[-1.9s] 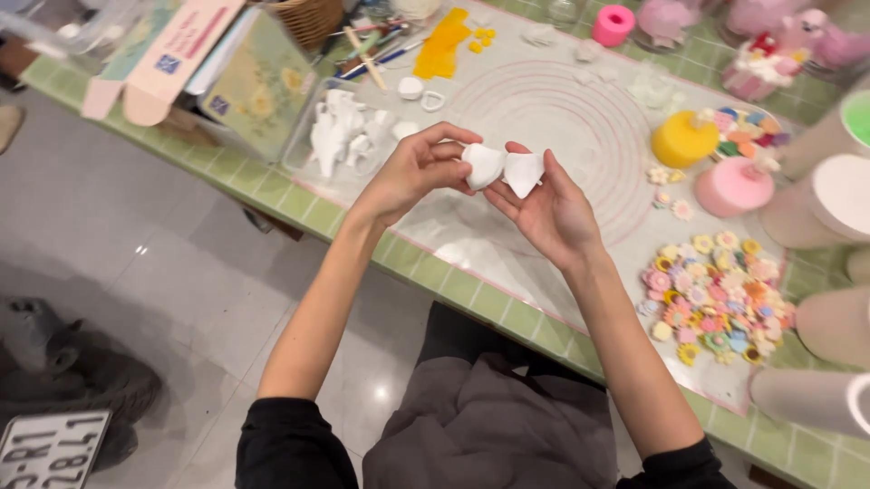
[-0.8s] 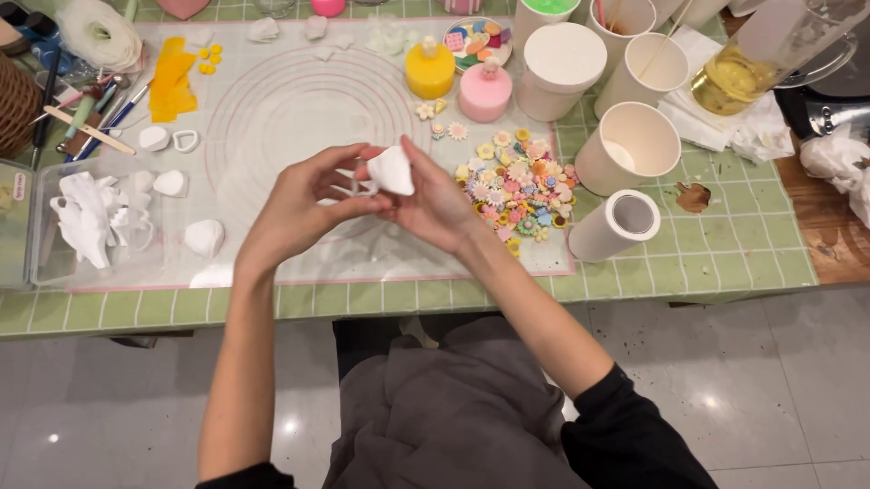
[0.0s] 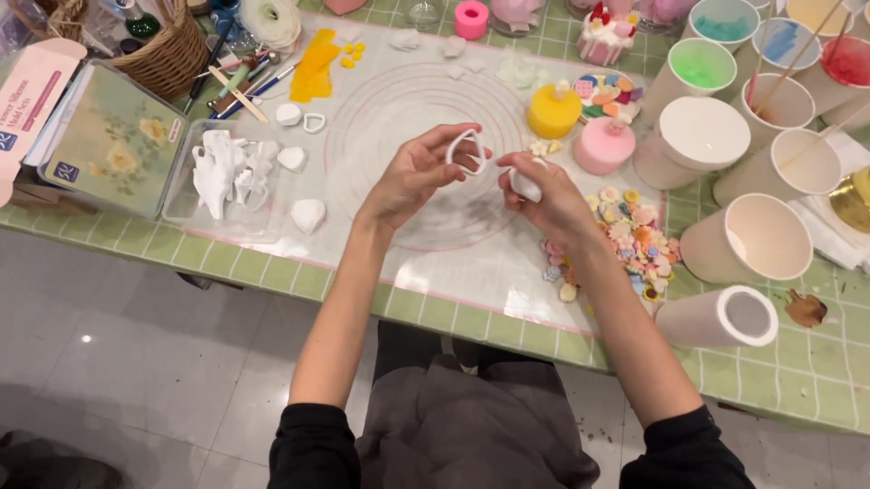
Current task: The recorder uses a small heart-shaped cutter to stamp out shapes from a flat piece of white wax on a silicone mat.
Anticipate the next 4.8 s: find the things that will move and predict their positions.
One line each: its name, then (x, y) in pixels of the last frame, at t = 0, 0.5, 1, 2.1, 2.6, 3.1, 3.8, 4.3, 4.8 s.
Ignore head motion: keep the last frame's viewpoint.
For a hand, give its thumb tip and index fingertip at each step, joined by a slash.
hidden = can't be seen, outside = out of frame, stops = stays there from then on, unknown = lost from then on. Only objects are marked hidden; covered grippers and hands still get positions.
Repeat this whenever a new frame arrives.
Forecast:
white concave petal mold half: (525, 185) (548, 171) (550, 167) (547, 171) (544, 174) (534, 176) hidden hidden hidden
white heart-shaped cutter: (465, 152) (524, 131) (518, 139) (439, 118) (452, 127) (457, 130) (461, 131) (450, 133) (451, 132)
left hand: (459, 172)/(476, 128) (507, 127)/(519, 113) (502, 146)/(512, 135) (444, 138)/(440, 110) (455, 146)/(452, 121) (454, 142)/(458, 120) (451, 142)/(457, 132) (448, 150)/(450, 118) (453, 150)/(444, 126)
right hand: (527, 153)/(508, 160) (535, 151)/(527, 152) (545, 145)/(534, 133) (567, 149)/(533, 149) (562, 151)/(531, 152) (549, 152)/(520, 152) (474, 150)/(468, 135) (468, 142)/(469, 142) (473, 138)/(468, 132)

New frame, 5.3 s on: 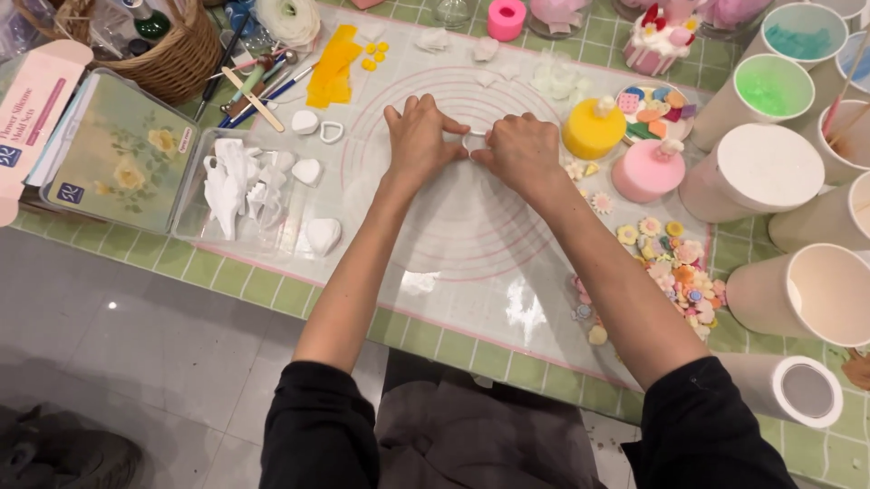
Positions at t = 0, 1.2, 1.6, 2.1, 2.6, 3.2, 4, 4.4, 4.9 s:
white concave petal mold half: hidden (560, 176) (538, 188) (553, 199) (551, 197) (551, 197) (550, 196) (552, 197) (552, 186)
white heart-shaped cutter: (474, 141) (479, 141) (480, 142) (480, 140) (472, 121) (469, 94) hidden hidden hidden
left hand: (462, 157)/(463, 132) (471, 155)/(472, 131) (469, 161)/(471, 135) (470, 155)/(466, 136) (482, 121)/(471, 124) (466, 93)/(487, 73) (452, 133)/(463, 132) (452, 136)/(459, 133) (456, 138)/(463, 137)
right hand: (478, 162)/(492, 151) (586, 150)/(553, 144) (561, 169)/(534, 160) (577, 182)/(554, 170) (575, 182)/(552, 173) (573, 181)/(551, 172) (573, 180)/(549, 172) (574, 181)/(550, 172) (544, 164)/(536, 163)

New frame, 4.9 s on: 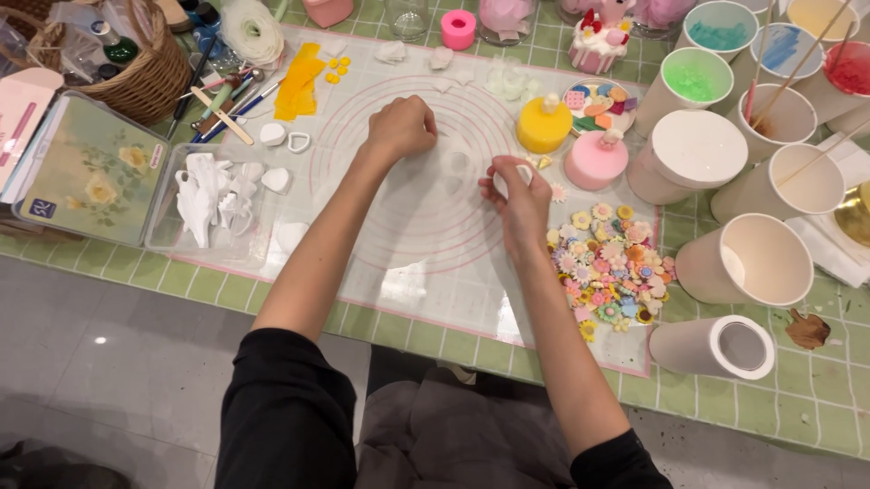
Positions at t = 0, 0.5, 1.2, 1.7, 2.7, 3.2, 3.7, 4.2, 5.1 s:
white concave petal mold half: (514, 178) (497, 121) (479, 128) (467, 152) (472, 151) (473, 152) (497, 131) (494, 184) (494, 204)
white heart-shaped cutter: hidden hidden hidden hidden hidden hidden (405, 139) (436, 166) hidden
thin white wax petal cutout: hidden hidden hidden hidden (441, 136) (428, 128) (456, 129) (489, 170) (493, 199)
left hand: (423, 140)/(429, 139) (427, 126)/(429, 126) (426, 111)/(434, 108) (434, 133)/(440, 130) (436, 126)/(435, 121) (422, 114)/(422, 112) (447, 119)/(443, 120) (485, 156)/(479, 158) (494, 191)/(480, 179)
right hand: (504, 157)/(498, 158) (476, 123)/(477, 117) (452, 136)/(452, 139) (446, 160)/(442, 154) (445, 166)/(457, 150) (448, 160)/(453, 154) (468, 142)/(487, 128) (521, 155)/(477, 162) (513, 173)/(483, 181)

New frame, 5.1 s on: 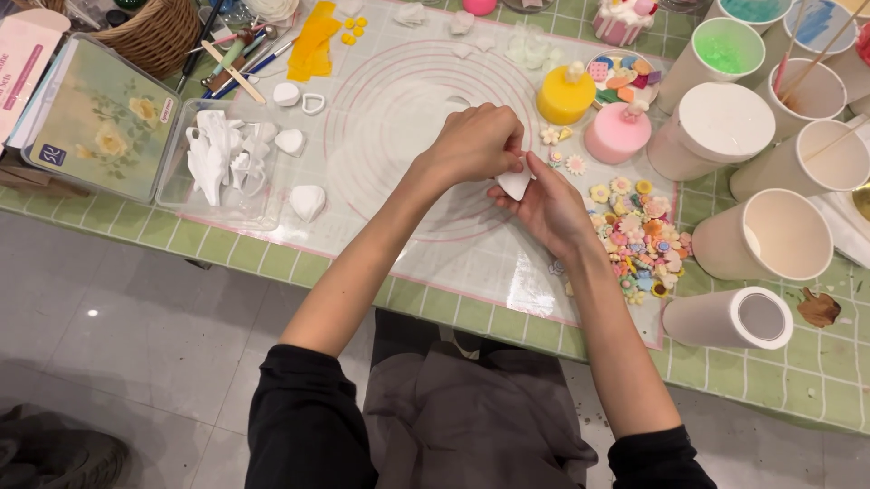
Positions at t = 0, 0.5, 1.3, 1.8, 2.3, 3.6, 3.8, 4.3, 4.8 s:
white domed petal mold half: (307, 201) (307, 201) (307, 201) (307, 201) (315, 180) (548, 151) (552, 152) (578, 154) (593, 116)
white concave petal mold half: (514, 183) (521, 181) (543, 170) (538, 173) (535, 165) (549, 160) (552, 161) (570, 163) (575, 126)
thin white wax petal cutout: (514, 178) (521, 175) (543, 167) (538, 172) (535, 164) hidden hidden hidden hidden
left hand: (515, 170)/(502, 157) (521, 173)/(509, 159) (519, 225)/(527, 211) (516, 243)/(512, 218) (333, 194)/(316, 158) (535, 164)/(531, 124) (548, 168)/(553, 133) (579, 161)/(565, 155) (575, 125)/(573, 112)
right hand: (536, 152)/(505, 159) (553, 146)/(509, 155) (554, 164)/(534, 146) (545, 161)/(529, 148) (561, 154)/(526, 145) (552, 159)/(547, 137) (553, 166)/(556, 142) (576, 162)/(576, 146) (584, 132)/(602, 90)

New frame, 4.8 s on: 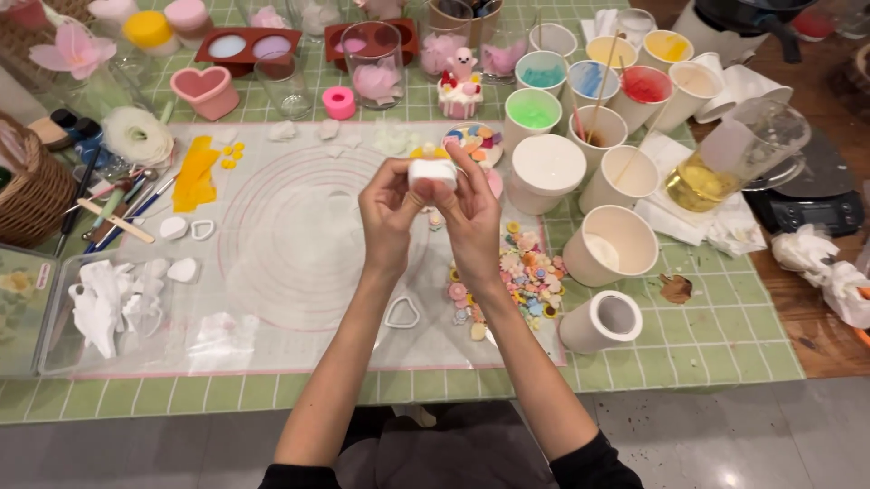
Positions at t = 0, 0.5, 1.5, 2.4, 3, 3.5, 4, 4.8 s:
white domed petal mold half: (432, 171) (448, 166) (423, 198) (424, 171) (419, 172) (419, 174) (406, 165) (362, 182)
white concave petal mold half: (432, 181) (449, 177) (428, 207) (429, 179) (424, 180) (423, 182) (412, 174) (422, 187)
left hand: (430, 180)/(428, 170) (449, 181)/(447, 146) (442, 219)/(433, 187) (428, 171)/(432, 167) (426, 184)/(427, 171) (421, 184)/(423, 169) (410, 169)/(399, 142) (388, 170)/(392, 159)
right hand: (438, 184)/(444, 149) (456, 181)/(459, 158) (428, 215)/(441, 157) (438, 174)/(427, 152) (433, 172)/(421, 155) (437, 176)/(416, 172) (433, 175)/(420, 151) (447, 176)/(418, 163)

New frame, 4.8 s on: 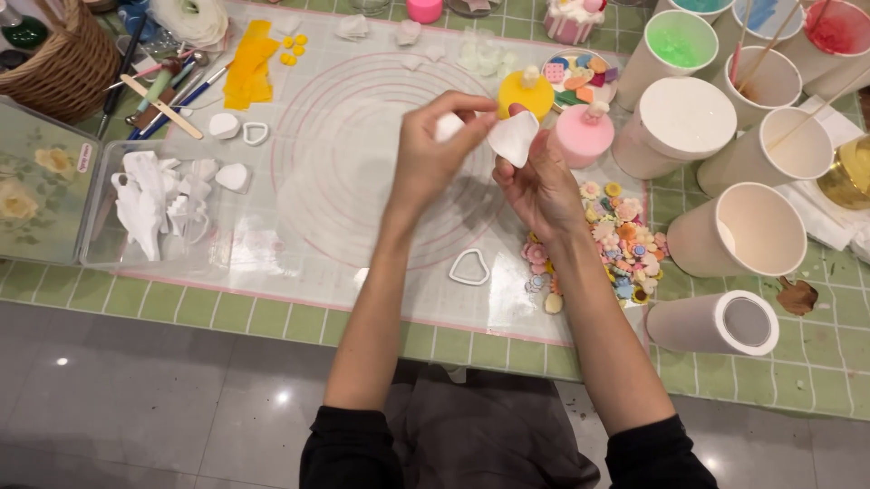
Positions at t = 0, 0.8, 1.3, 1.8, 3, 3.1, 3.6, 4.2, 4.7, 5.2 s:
white domed petal mold half: (449, 128) (425, 127) (433, 132) (433, 133) (466, 144) (462, 145) (435, 130) (335, 82) (259, 45) (438, 307)
white concave petal mold half: (514, 140) (532, 170) (520, 174) (520, 173) (541, 166) (543, 163) (544, 166) (534, 167) (538, 164) (544, 179)
thin white wax petal cutout: (511, 136) (484, 132) (483, 138) (485, 139) (507, 137) (505, 137) (483, 124) (310, 37) (319, 56) (319, 56)
left hand: (481, 116)/(488, 102) (467, 117)/(466, 123) (476, 130)/(474, 134) (472, 130)/(471, 136) (503, 134)/(495, 134) (498, 135)/(491, 135) (468, 121)/(463, 124) (299, 40)/(292, 46) (277, 30)/(278, 41) (465, 339)/(451, 300)
right hand: (551, 132)/(513, 107) (499, 150)/(509, 127) (495, 155)/(495, 142) (492, 155)/(500, 136) (517, 138)/(514, 133) (515, 139)/(515, 133) (515, 141)/(509, 138) (523, 134)/(509, 141) (536, 132)/(518, 137) (562, 147)/(538, 145)

